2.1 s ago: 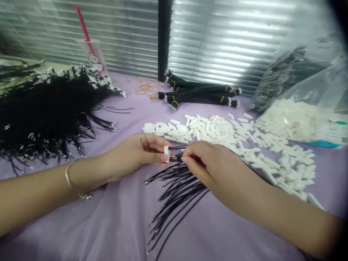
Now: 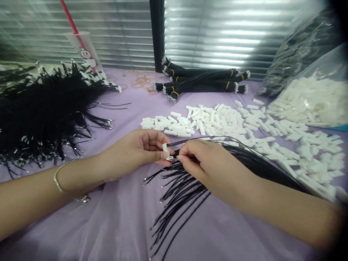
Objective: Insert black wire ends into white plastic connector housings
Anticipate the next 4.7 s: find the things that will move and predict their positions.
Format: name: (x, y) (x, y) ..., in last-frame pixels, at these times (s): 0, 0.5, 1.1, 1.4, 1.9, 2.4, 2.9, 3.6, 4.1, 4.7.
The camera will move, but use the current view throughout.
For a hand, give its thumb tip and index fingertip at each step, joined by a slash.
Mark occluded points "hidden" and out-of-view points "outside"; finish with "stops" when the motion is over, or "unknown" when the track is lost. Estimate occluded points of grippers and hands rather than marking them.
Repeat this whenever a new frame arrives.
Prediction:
left hand: (174, 155)/(172, 150) (174, 156)/(173, 150) (174, 156)/(173, 152) (174, 155)/(174, 149) (174, 155)/(173, 149) (173, 151)/(172, 144) (171, 149)/(174, 141) (175, 154)/(174, 148) (169, 149)/(170, 138) (172, 150)/(174, 143)
right hand: (184, 157)/(186, 164) (181, 156)/(184, 165) (177, 157)/(177, 162) (179, 157)/(180, 165) (179, 156)/(180, 164) (183, 159)/(176, 153) (189, 165)/(188, 172) (184, 158)/(186, 165) (175, 173)/(176, 178) (186, 163)/(186, 172)

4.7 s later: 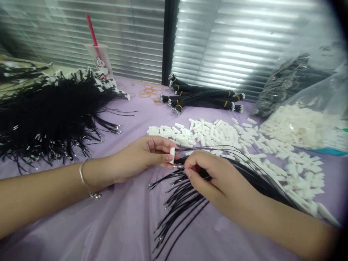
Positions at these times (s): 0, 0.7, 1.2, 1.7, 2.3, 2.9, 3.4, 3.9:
white plastic connector housing: (172, 155) (174, 158) (174, 160) (175, 161) (174, 162) (176, 165) (176, 171) (175, 166)
black wire with metal tip: (181, 167) (185, 157) (185, 160) (184, 160) (183, 161) hidden hidden hidden
left hand: (178, 159)/(179, 152) (180, 162)/(185, 154) (181, 164)/(186, 157) (179, 166)/(186, 161) (180, 166)/(189, 160) (178, 165)/(185, 165) (177, 168)/(184, 169) (182, 163)/(184, 167)
right hand: (190, 172)/(190, 179) (193, 161)/(196, 170) (194, 164)/(198, 172) (191, 163)/(195, 172) (190, 161)/(192, 171) (187, 162)/(183, 169) (185, 165)/(184, 174) (191, 164)/(187, 173)

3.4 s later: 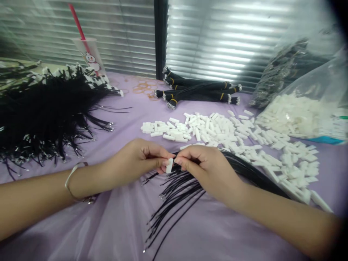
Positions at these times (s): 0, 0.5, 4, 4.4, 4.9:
loose bunch of black wires: (204, 178) (204, 178) (204, 178) (228, 161) (226, 164)
left hand: (171, 162)/(177, 163) (175, 158)/(177, 161) (148, 116)/(150, 106) (199, 162)/(194, 156) (200, 178)/(197, 166)
right hand: (178, 159)/(178, 168) (184, 158)/(180, 167) (298, 202)/(275, 179) (252, 173)/(249, 164) (250, 173)/(251, 170)

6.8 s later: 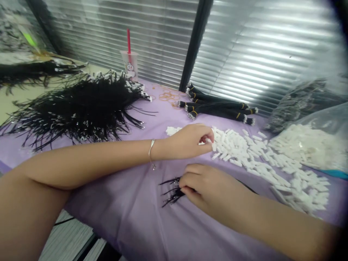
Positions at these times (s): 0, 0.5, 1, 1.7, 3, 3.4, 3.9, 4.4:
white plastic connector housing: (208, 141) (205, 148) (178, 147) (176, 147) (182, 160) stops
left hand: (209, 145)/(212, 145) (209, 147)/(202, 148) (183, 143)/(181, 147) (183, 145)/(181, 149) (187, 160)/(190, 162) (186, 161)/(188, 160) (186, 162)/(186, 162) (185, 161)/(184, 161)

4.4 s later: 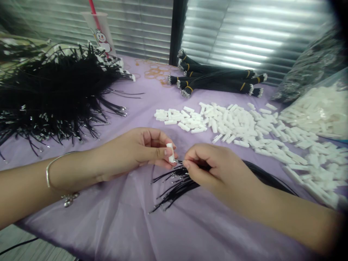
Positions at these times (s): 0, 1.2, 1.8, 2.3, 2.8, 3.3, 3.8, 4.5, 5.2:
white plastic connector housing: (171, 153) (171, 157) (170, 154) (171, 159) (173, 162) (173, 163) (170, 149) (173, 156) (173, 158)
black wire with metal tip: (182, 162) (178, 165) (180, 163) (182, 166) (183, 169) (181, 170) (181, 155) (183, 162) hidden
black wire with metal tip: hidden hidden hidden (186, 154) (183, 156) (180, 157) (186, 142) (182, 150) hidden
left hand: (176, 152)/(175, 152) (181, 158)/(175, 156) (178, 153)/(175, 154) (179, 159)/(177, 159) (180, 163)/(176, 162) (181, 165)/(178, 165) (179, 147)/(173, 147) (179, 156)/(179, 155) (180, 159)/(180, 159)
right hand: (191, 165)/(196, 174) (184, 165)/(188, 176) (190, 165)/(183, 169) (194, 158)/(190, 163) (192, 160)/(191, 167) (187, 160)/(188, 168) (192, 171)/(189, 179) (191, 153)/(192, 160) (186, 153)/(186, 160)

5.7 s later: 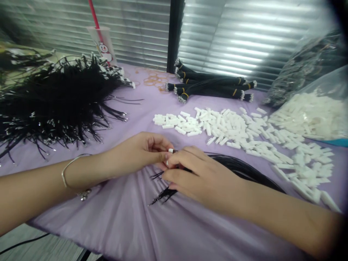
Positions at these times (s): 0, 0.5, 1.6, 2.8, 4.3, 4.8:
white plastic connector housing: (170, 154) (170, 156) (169, 156) (168, 146) (168, 156) (166, 153)
left hand: (175, 157)/(176, 156) (174, 156)/(175, 157) (175, 156)/(177, 158) (170, 151)/(171, 150) (176, 159)/(176, 160) (173, 156)/(175, 159)
right hand: (173, 177)/(170, 180) (170, 183)/(171, 184) (182, 154)/(183, 157) (189, 165)/(183, 169) (180, 161)/(180, 167) (192, 156)/(182, 160)

